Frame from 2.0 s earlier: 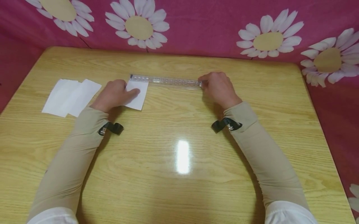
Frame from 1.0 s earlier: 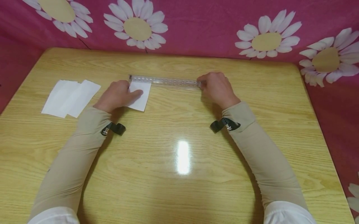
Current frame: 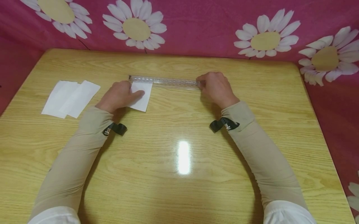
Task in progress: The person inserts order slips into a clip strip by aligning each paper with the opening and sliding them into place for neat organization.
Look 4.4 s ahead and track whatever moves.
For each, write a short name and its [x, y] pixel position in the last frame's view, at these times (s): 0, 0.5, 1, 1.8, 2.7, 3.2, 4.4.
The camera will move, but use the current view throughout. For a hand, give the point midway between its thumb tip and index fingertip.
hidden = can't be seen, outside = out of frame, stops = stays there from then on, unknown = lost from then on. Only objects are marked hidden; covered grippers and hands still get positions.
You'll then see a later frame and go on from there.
white paper order slip: [140, 95] [141, 95] [142, 96] [144, 96] [147, 96] [149, 96] [151, 95]
left hand: [143, 96] [143, 97] [145, 91] [146, 92] [149, 96] [150, 95] [153, 96]

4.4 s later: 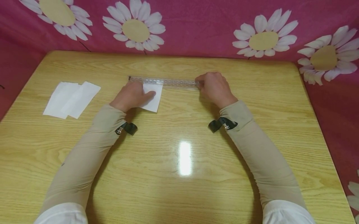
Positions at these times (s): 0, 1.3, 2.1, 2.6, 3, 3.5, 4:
white paper order slip: [150, 96] [153, 96] [155, 96] [156, 96] stops
left hand: [152, 97] [155, 97] [156, 93] [158, 97] [158, 92] stops

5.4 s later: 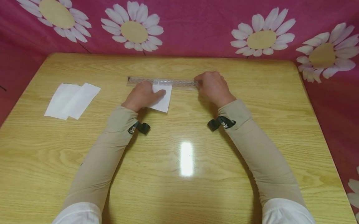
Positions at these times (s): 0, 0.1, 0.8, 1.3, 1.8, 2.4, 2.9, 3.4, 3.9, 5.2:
white paper order slip: [160, 96] [161, 96] [162, 97] [163, 96] [164, 96] [165, 96] [167, 97] [169, 97] [171, 97] [174, 97]
left hand: [162, 92] [162, 92] [163, 93] [165, 93] [166, 92] [167, 91] [168, 92] [171, 93] [173, 97] [176, 97]

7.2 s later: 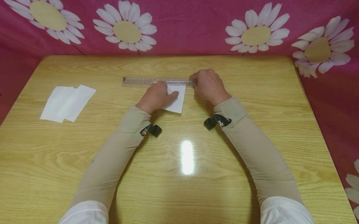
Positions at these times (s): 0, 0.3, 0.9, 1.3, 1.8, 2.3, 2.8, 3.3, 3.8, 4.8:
white paper order slip: [174, 97] [176, 97] [177, 97] [178, 97] [179, 97] [180, 97] [182, 97] [183, 97] stops
left hand: [175, 97] [176, 96] [178, 97] [179, 96] [180, 97] [181, 97] [182, 97] [183, 97] [184, 97] [185, 97]

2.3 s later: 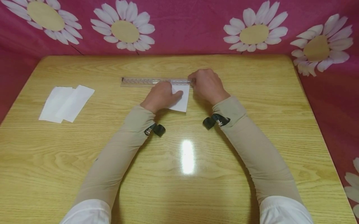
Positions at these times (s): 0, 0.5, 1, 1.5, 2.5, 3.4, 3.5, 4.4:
white paper order slip: [179, 96] [180, 96] [181, 96] [183, 97] [184, 97] [185, 98] stops
left hand: [179, 96] [180, 96] [181, 96] [182, 96] [184, 97] [185, 97] stops

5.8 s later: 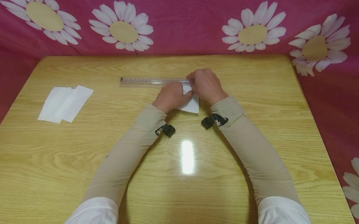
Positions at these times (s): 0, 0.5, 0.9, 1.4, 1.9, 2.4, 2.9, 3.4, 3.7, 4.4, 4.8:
left hand: [189, 96] [190, 97] [190, 97] [190, 97] [189, 96] [185, 100] [187, 114] [175, 111] [157, 106] [130, 95] [113, 86]

